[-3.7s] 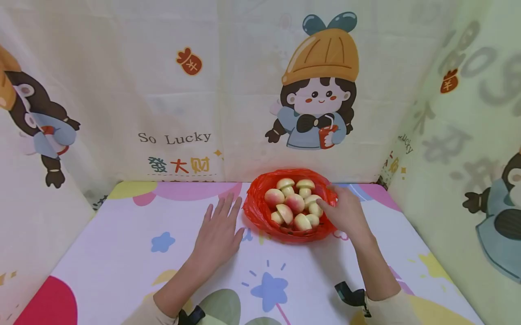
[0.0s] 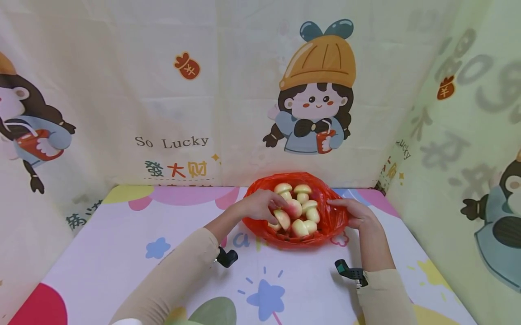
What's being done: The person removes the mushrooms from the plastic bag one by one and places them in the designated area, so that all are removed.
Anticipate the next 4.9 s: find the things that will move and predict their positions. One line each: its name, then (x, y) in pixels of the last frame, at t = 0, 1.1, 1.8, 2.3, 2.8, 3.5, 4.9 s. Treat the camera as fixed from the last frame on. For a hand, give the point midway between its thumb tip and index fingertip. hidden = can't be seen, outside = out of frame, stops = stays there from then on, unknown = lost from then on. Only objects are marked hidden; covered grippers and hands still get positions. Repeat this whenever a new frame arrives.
cream toy mushroom with pink-tipped cap: (280, 219) (280, 220) (281, 218) (277, 209) (263, 203) (241, 197) (219, 208)
left hand: (284, 217) (286, 222) (287, 219) (282, 209) (267, 201) (245, 195) (220, 204)

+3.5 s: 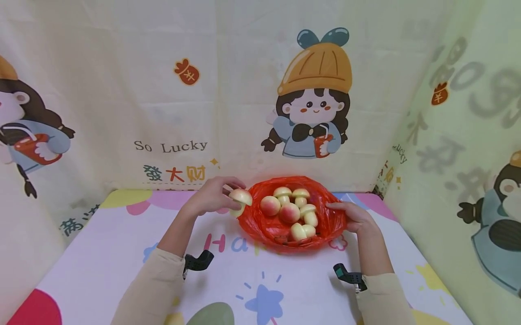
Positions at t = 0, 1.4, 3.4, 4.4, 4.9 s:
cream toy mushroom with pink-tipped cap: (239, 200) (217, 212) (219, 219) stops
left hand: (243, 199) (218, 208) (222, 216) (219, 214) (217, 209)

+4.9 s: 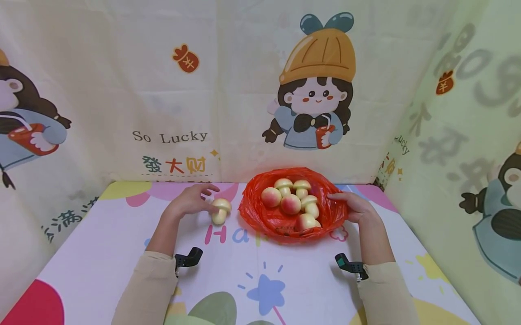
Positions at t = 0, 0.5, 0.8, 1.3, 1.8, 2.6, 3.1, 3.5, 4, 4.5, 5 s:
left hand: (218, 201) (215, 194) (214, 186) (221, 185) (234, 187) (267, 187) (271, 186) (275, 188) (277, 192) (276, 196) (276, 196)

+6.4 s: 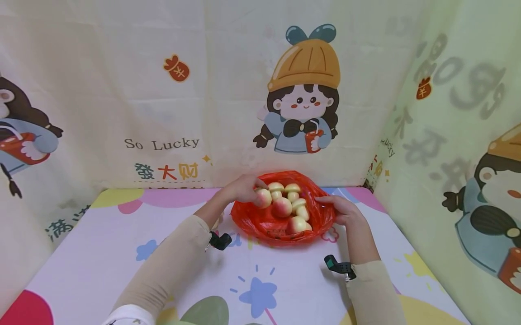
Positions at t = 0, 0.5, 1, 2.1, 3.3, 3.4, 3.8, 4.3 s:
cream toy mushroom with pink-tipped cap: (262, 198) (255, 194) (240, 193) (197, 202) (186, 209) (186, 209) (187, 212) (190, 216)
left hand: (265, 197) (259, 195) (245, 193) (201, 202) (190, 208) (189, 210) (190, 212) (192, 215)

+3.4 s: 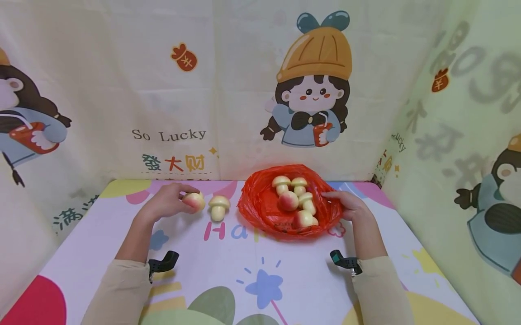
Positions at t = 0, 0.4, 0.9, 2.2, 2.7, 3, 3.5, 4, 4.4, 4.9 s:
left hand: (196, 202) (197, 205) (199, 208) (204, 194) (219, 186) (231, 186) (252, 186) (261, 186) (266, 188) (272, 189)

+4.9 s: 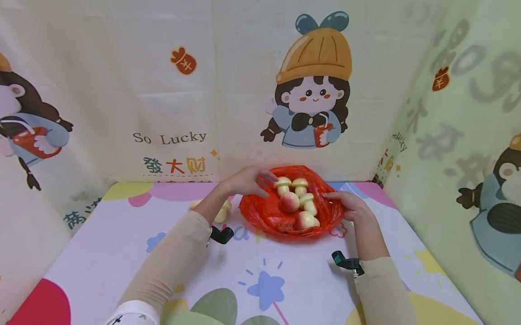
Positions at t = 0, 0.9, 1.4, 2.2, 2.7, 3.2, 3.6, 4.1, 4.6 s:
left hand: (273, 190) (284, 195) (289, 197) (293, 200) (296, 201) (295, 204) (294, 204) (293, 202) (288, 204)

